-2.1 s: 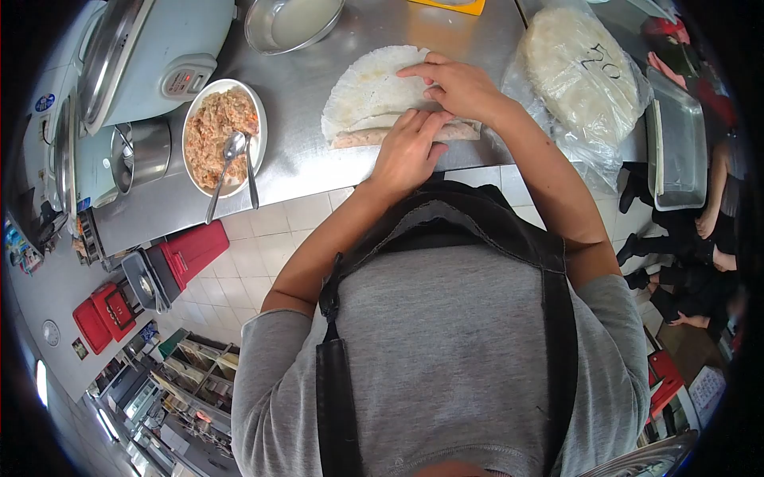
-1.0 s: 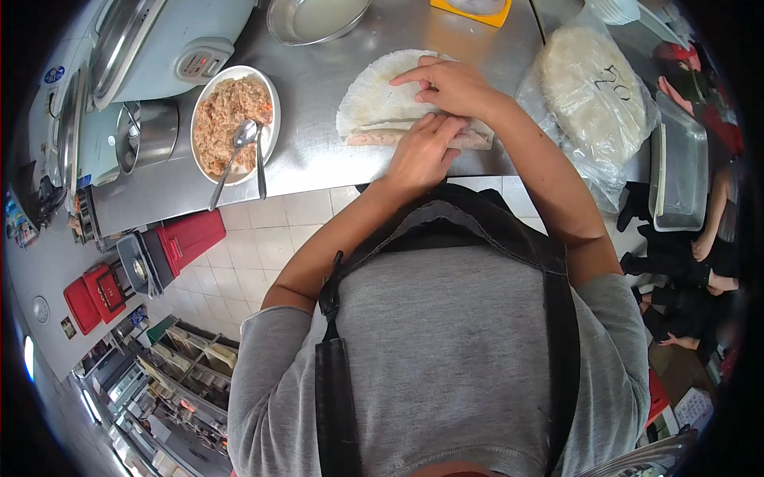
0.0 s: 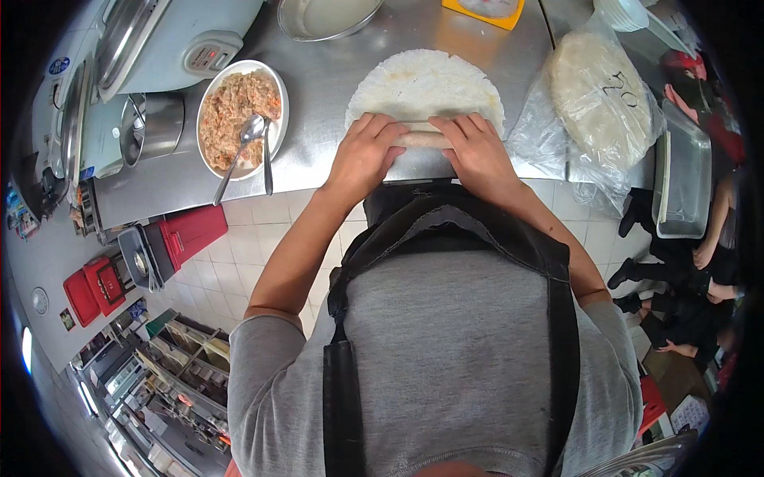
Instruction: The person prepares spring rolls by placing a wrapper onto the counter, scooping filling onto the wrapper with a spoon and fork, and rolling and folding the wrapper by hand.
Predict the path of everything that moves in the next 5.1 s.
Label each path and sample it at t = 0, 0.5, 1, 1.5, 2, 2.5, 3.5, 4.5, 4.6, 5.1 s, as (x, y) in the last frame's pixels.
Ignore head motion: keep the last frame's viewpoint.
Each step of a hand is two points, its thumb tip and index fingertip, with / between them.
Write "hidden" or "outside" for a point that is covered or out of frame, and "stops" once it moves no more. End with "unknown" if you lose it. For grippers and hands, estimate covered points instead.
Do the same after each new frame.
white spring roll wrapper with filling: (424, 103) (424, 101) (427, 96) (429, 93) (430, 91) (437, 86) (427, 81) (435, 125) stops
left hand: (398, 152)/(406, 130) (393, 140)/(394, 115) (415, 139)/(422, 110) (419, 137)/(429, 104) (417, 127)/(427, 89) (415, 114)/(417, 70) (415, 101)/(418, 49) (415, 151)/(412, 102) (404, 129)/(412, 92) (313, 9)/(337, 5)
right hand: (446, 153)/(433, 122) (448, 139)/(450, 130) (434, 143)/(428, 127) (435, 135)/(433, 120) (440, 133)/(430, 112) (440, 122)/(433, 104) (439, 105)/(433, 89) (439, 178)/(433, 129) (436, 177)/(432, 128) (433, 171)/(429, 124)

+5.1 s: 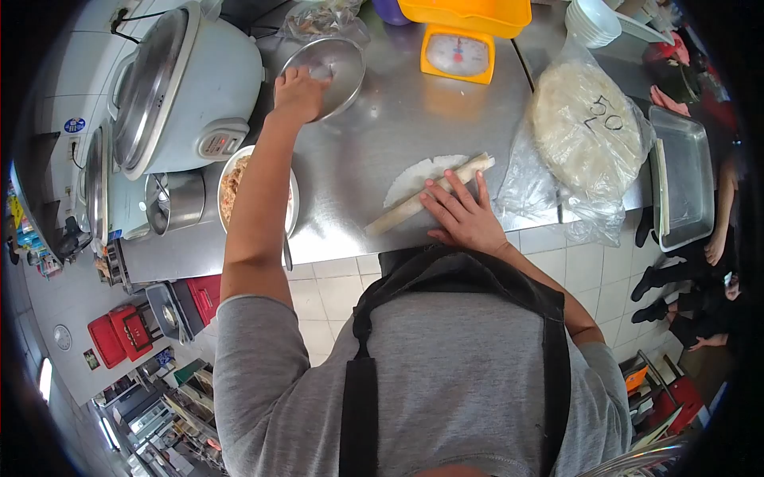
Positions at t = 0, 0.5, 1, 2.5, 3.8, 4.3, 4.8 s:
white spring roll wrapper with filling: (427, 194) (427, 193) (426, 196) (430, 195) (421, 195) (415, 184) (410, 176)
left hand: (306, 92)/(327, 83) (400, 176)/(435, 168) (418, 176)/(456, 159) (417, 166)/(467, 155) (417, 213)/(414, 184) (400, 195)/(387, 165) (403, 188)/(378, 145)
right hand: (432, 236)/(422, 195) (433, 232)/(422, 195) (432, 231)/(422, 194) (434, 227)/(420, 196) (433, 211)/(417, 184) (417, 203)/(401, 167) (407, 196)/(391, 147)

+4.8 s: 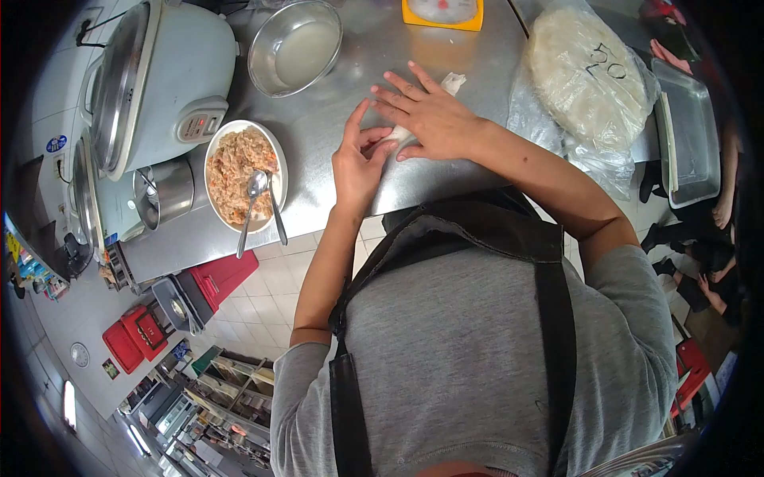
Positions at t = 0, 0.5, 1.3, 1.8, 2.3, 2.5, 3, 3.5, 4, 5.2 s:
white spring roll wrapper with filling: (402, 131) (412, 115) (455, 141) (482, 118) (483, 134) (479, 152) (498, 158) (486, 188) (480, 179) (469, 156)
left hand: (396, 145)/(364, 102) (403, 138)/(380, 92) (454, 166)/(436, 112) (481, 169)/(471, 138) (487, 171)/(467, 118) (484, 185)/(477, 137) (408, 156)/(406, 119) (477, 223)/(478, 212) (474, 214)/(479, 191) (465, 190)/(476, 171)
right hand: (400, 153)/(378, 103) (467, 128)/(455, 93) (443, 106)/(422, 107) (428, 120)/(456, 133) (431, 181)/(451, 175) (437, 210)/(467, 193) (439, 177)/(468, 176) (428, 223)/(433, 185) (424, 213)/(436, 178) (412, 182)/(416, 155)

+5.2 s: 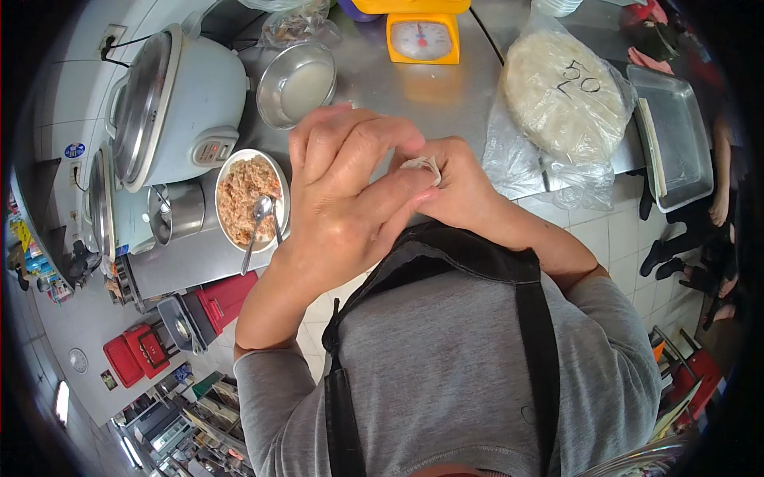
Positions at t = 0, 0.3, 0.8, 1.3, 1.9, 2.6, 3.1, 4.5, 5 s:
white spring roll wrapper with filling: (425, 171) (424, 182) (455, 152) (429, 129) (436, 139) (439, 175) (441, 171) (453, 174) (444, 177)
left hand: (420, 197)/(423, 179) (409, 199)/(415, 179) (328, 137)/(314, 111) (373, 133)/(373, 100) (422, 155)/(421, 143) (421, 163)/(438, 154) (404, 169)/(432, 155) (421, 189)/(443, 179) (425, 172)/(433, 156)
right hand: (382, 196)/(386, 174) (381, 202)/(391, 185) (394, 154)/(425, 159) (379, 134)/(407, 135) (389, 159)/(395, 135) (393, 187)/(395, 168) (395, 193)/(397, 181) (396, 206)/(400, 194) (395, 220)/(401, 192)

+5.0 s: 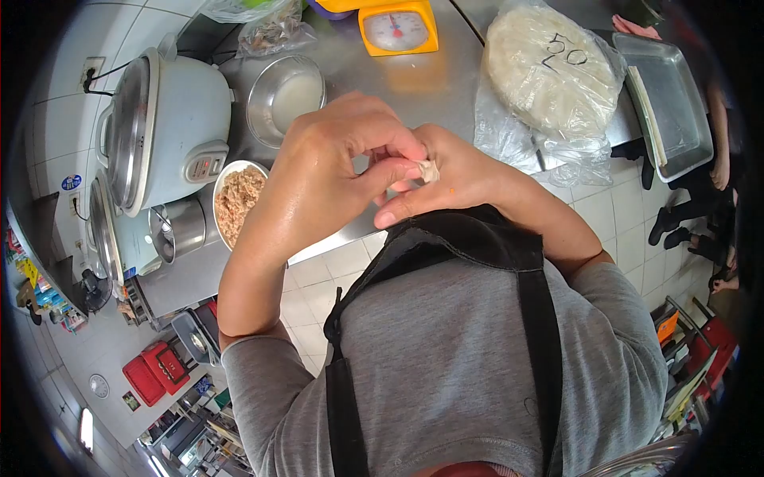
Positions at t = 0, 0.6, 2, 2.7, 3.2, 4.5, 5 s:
white spring roll wrapper with filling: (426, 171) (446, 160) (439, 188) (454, 205) (444, 209) (415, 140) (415, 170)
left hand: (405, 167)/(410, 151) (420, 172)/(424, 162) (425, 194)/(439, 184) (416, 234)/(452, 216) (406, 230)/(442, 211) (345, 178)/(369, 119) (384, 201)/(395, 182)
right hand: (381, 219)/(386, 190) (385, 174)/(376, 159) (392, 214)/(410, 202) (401, 248)/(420, 239) (385, 256)/(387, 221) (374, 190)/(386, 175) (370, 207)/(378, 179)

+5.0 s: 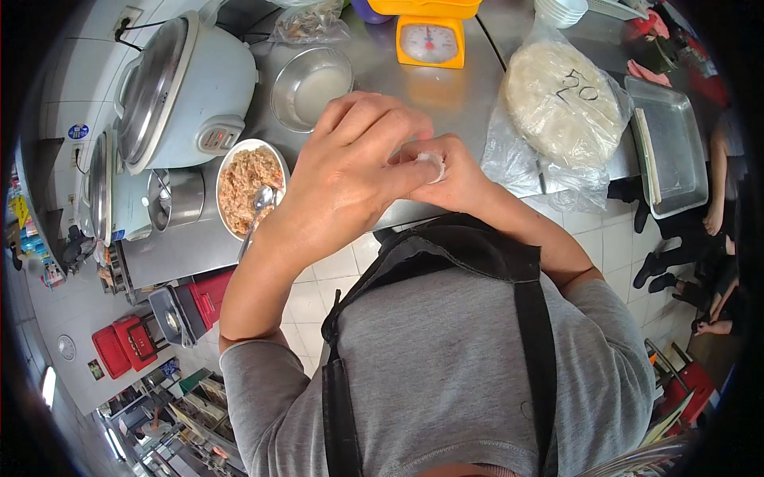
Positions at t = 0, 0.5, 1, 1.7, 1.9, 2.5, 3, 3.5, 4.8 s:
white spring roll wrapper with filling: (432, 167) (430, 165) (431, 178) (432, 194) (435, 191) (431, 202) (449, 168) (428, 161) (413, 139)
left hand: (405, 185)/(420, 167) (409, 202)/(422, 183) (417, 193)/(420, 180) (418, 194)/(414, 178) (414, 199)/(413, 187) (406, 201)/(424, 188) (410, 181)/(434, 171) (324, 152)/(327, 133) (418, 174)/(434, 114)
right hand: (385, 194)/(396, 171) (391, 191)/(407, 176) (388, 196)/(401, 179) (392, 209)/(403, 195) (394, 209)/(403, 194) (393, 240)/(399, 213) (402, 208)/(398, 187) (479, 154)/(490, 122) (374, 167)/(396, 154)

